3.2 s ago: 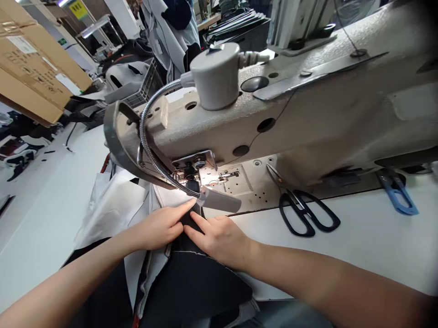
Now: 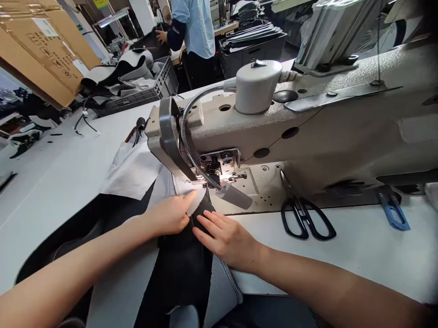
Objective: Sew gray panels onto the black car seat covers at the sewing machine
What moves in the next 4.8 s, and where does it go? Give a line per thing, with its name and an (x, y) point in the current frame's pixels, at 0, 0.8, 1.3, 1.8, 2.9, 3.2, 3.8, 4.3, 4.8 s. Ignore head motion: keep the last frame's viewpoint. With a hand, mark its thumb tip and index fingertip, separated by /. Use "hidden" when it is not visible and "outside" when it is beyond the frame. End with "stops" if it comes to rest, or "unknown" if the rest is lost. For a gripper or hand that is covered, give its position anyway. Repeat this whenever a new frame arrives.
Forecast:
black car seat cover with gray panels and orange stripe: (133, 239) (141, 231) (136, 214) (129, 217) (129, 221) (135, 213) (131, 197) (129, 193) (137, 186)
left hand: (181, 213)/(196, 194) (197, 199)/(202, 202) (199, 206)/(199, 202) (174, 217)/(179, 199) (192, 206)/(197, 210) (193, 206)/(199, 208) (186, 206)/(196, 207) (198, 190)/(193, 200) (193, 198)/(194, 202)
right hand: (207, 234)/(197, 229) (208, 215)/(196, 209) unknown

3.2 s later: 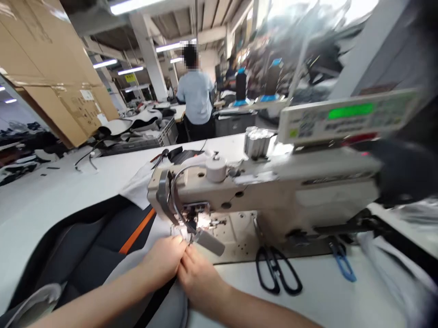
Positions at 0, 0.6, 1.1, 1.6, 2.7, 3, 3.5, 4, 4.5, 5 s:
black car seat cover with gray panels and orange stripe: (120, 255) (120, 237) (119, 232) (127, 226) (123, 228) (122, 232) (127, 226) (129, 229) (115, 253) (124, 251)
left hand: (176, 250)/(182, 253) (170, 249)/(179, 251) (184, 233)/(178, 244) (177, 241)/(178, 245) (176, 239)/(176, 243) (176, 239)/(174, 244) (180, 239)/(179, 245) (185, 239)/(182, 246) (179, 247)/(183, 251) (177, 248)/(182, 256)
right hand: (179, 270)/(174, 257) (176, 265)/(175, 257) (179, 258)/(177, 255) (187, 242)/(193, 243) (187, 242)/(191, 242) (184, 240)/(188, 239) (192, 250)/(188, 243) (190, 258)/(185, 242) (201, 272)/(188, 249) (193, 261)/(187, 247)

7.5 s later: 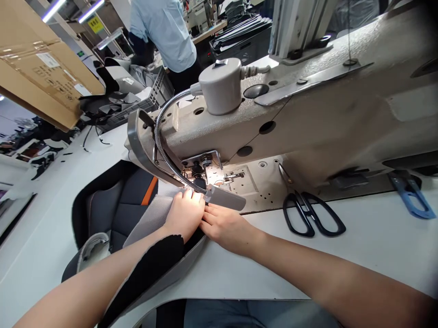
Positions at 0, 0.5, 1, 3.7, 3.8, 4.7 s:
black car seat cover with gray panels and orange stripe: (133, 217) (132, 217) (133, 217) (136, 185) (135, 188) (126, 223)
left hand: (198, 204)/(200, 204) (191, 219)/(197, 217) (197, 210)/(200, 213) (193, 199)/(204, 198) unknown
right hand: (207, 223)/(201, 223) (195, 251)/(191, 243) (197, 248)/(195, 242) unknown

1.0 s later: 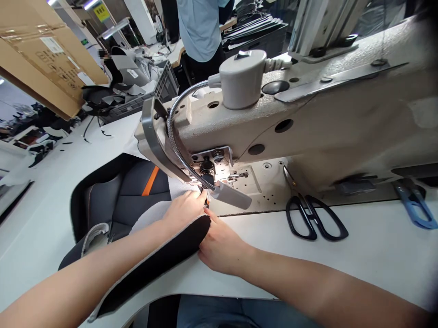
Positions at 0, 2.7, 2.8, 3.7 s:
black car seat cover with gray panels and orange stripe: (133, 210) (137, 178) (136, 181) (126, 216)
left hand: (198, 207)/(200, 210) (195, 196)/(204, 196) unknown

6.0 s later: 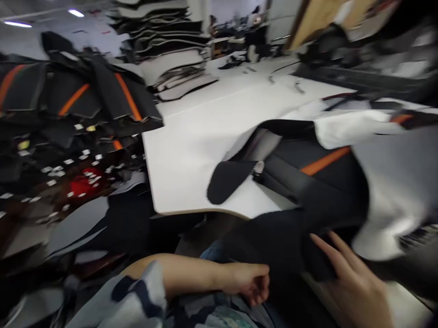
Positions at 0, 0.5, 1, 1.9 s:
black car seat cover with gray panels and orange stripe: (318, 187) (319, 172) (334, 172) (361, 178)
left hand: (270, 274)/(265, 295) (378, 259)/(403, 264) (383, 260)/(387, 269) (382, 241)/(403, 248)
right hand: (318, 261)/(313, 241) (316, 258)/(311, 239) (320, 252)/(309, 240) (377, 267)/(364, 255)

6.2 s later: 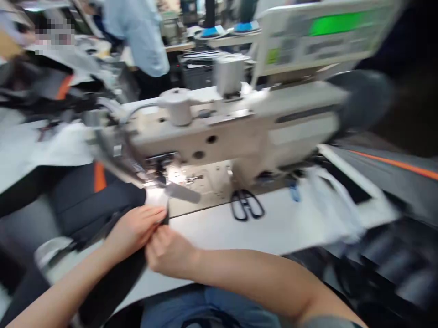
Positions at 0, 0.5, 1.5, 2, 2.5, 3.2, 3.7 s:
black car seat cover with gray panels and orange stripe: (96, 210) (65, 213) (68, 201) (70, 193) (68, 192) (44, 212) outside
left hand: (156, 224)/(166, 217) (154, 224)/(163, 220) (157, 204)/(162, 207) (157, 191)/(161, 194) (147, 187)/(150, 182) (112, 201)/(112, 204) (65, 252)/(40, 272)
right hand: (148, 248)/(151, 247) (148, 255)/(144, 245) (152, 240)/(150, 224) (152, 242)/(149, 226) (153, 242)/(146, 230) (151, 246)/(143, 247) (155, 246)/(148, 249)

